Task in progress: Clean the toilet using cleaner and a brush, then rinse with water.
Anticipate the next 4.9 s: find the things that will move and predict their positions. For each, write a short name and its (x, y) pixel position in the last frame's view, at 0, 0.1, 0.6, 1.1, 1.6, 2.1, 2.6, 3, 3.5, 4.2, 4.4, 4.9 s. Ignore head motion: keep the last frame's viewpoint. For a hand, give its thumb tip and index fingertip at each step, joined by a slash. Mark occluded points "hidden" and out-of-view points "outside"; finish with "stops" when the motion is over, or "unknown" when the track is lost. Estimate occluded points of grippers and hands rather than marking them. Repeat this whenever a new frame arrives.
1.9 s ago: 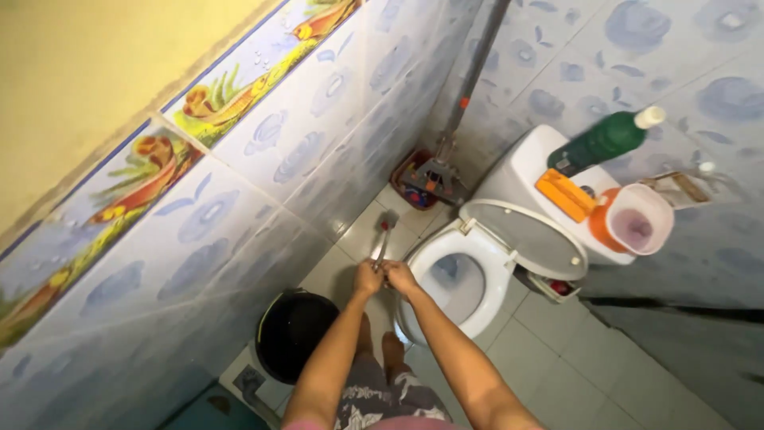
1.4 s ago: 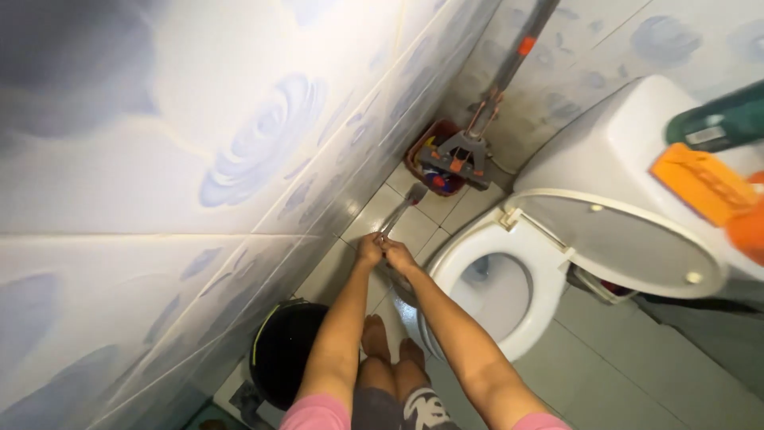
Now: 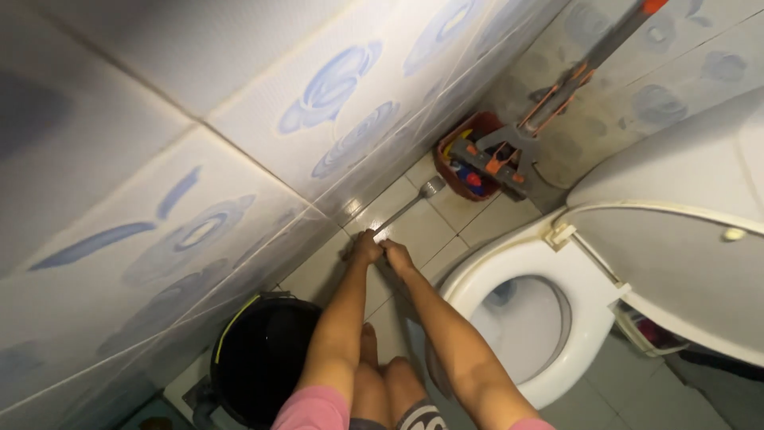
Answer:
gray long-handled toilet brush: (395, 216) (395, 192) stops
left hand: (384, 247)/(373, 234) (389, 244)/(377, 227) (439, 260)/(432, 245) (594, 376)/(583, 338) outside outside outside outside outside outside outside outside/(753, 415)
right hand: (382, 243)/(377, 252) (383, 241)/(378, 247) (442, 264)/(440, 252) (664, 373)/(645, 337) outside outside outside outside outside outside outside outside

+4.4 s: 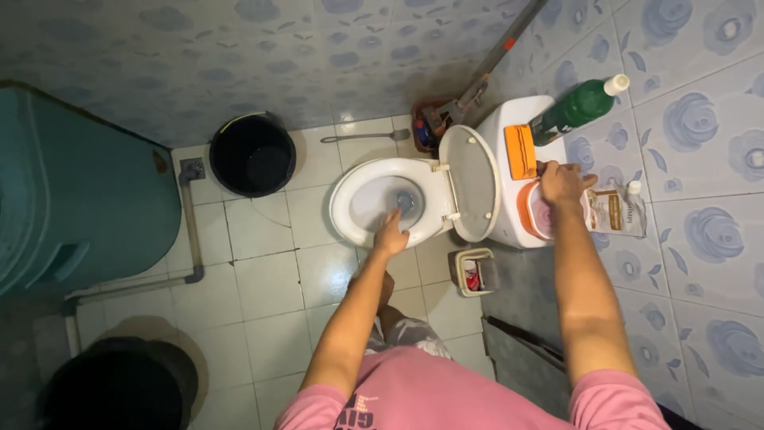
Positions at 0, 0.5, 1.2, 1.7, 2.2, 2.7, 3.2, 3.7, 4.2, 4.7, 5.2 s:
left hand: (407, 231)/(398, 206) (397, 249)/(383, 228) (391, 244)/(376, 227) (395, 247)/(379, 231) (398, 254)/(383, 239) (397, 254)/(379, 241) (392, 252)/(377, 238) (388, 252)/(374, 238) (382, 254)/(367, 239) (378, 252)/(363, 235) (357, 242)/(345, 228)
right hand: (553, 163)/(546, 171) (555, 156)/(545, 170) (554, 155)/(555, 166) (561, 156)/(557, 167) (568, 167)/(558, 182) (564, 162)/(561, 175) (559, 155)/(562, 169) (563, 160)/(563, 171) (560, 161)/(566, 171) (574, 169)/(566, 168) (514, 211)/(512, 208)

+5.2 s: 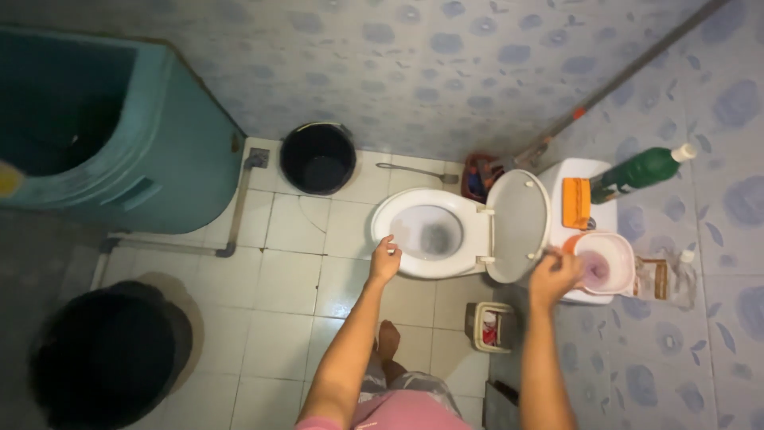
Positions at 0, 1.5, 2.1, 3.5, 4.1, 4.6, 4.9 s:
chrome handheld shower head: hidden hidden outside outside (108, 38) (82, 61) (120, 75)
left hand: (399, 249)/(391, 234) outside outside (59, 66)/(55, 57) (48, 75)/(56, 77) (41, 75)/(39, 70) (41, 73)/(41, 73)
right hand: (553, 252)/(552, 249) (84, 117)/(72, 114) outside (104, 26)/(99, 17) (85, 76)/(83, 66) (74, 108)/(76, 96) (99, 114)/(111, 87)

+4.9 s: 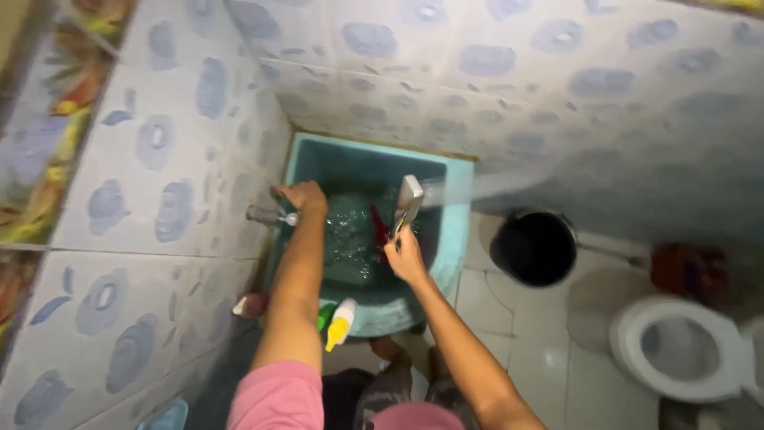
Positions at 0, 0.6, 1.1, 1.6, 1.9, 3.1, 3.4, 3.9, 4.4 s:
chrome handheld shower head: (407, 204) (586, 270) (675, 331) (692, 339) (695, 343) (670, 373) (685, 384) (705, 393) (666, 397)
left hand: (309, 193)/(304, 191) (559, 308)/(565, 289) (656, 351)/(639, 332) (669, 348)/(664, 337) (674, 351)/(666, 342) (658, 388)/(653, 377) (668, 396)/(667, 387) (682, 400)/(683, 393) (644, 405)/(637, 394)
right hand: (389, 241)/(398, 215) (537, 283)/(546, 271) (630, 338)/(621, 327) (651, 348)/(642, 344) (657, 351)/(645, 347) (664, 393)/(687, 386) (674, 393)/(692, 390) (696, 402)/(718, 403) (661, 403)/(669, 405)

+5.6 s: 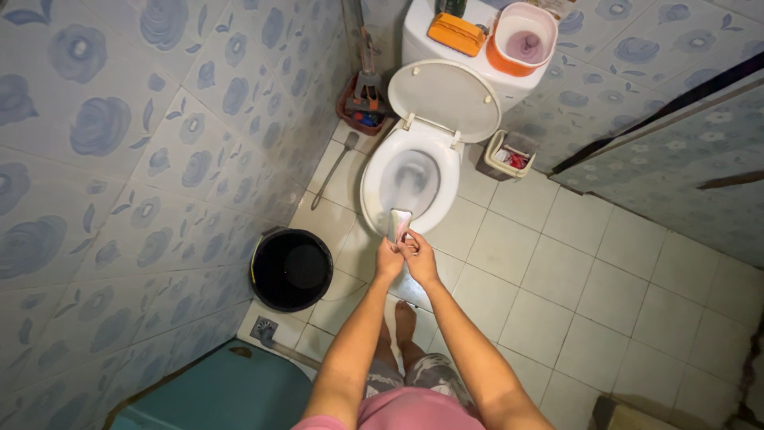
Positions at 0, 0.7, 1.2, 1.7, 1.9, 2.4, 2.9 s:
chrome handheld shower head: (400, 227) (404, 225) (409, 228) (405, 237) (387, 240) (381, 231) (407, 219)
left hand: (408, 243)/(401, 238) (409, 241)/(403, 237) (417, 245)/(411, 237) (413, 253)/(406, 246) (402, 256)/(392, 256) (394, 246)/(384, 245) (418, 236)/(407, 235)
right hand: (399, 244)/(404, 228) (401, 243)/(407, 227) (407, 244)/(413, 231) (404, 252)/(409, 239) (393, 257)/(395, 243) (391, 248)/(389, 236) (415, 239)/(416, 226)

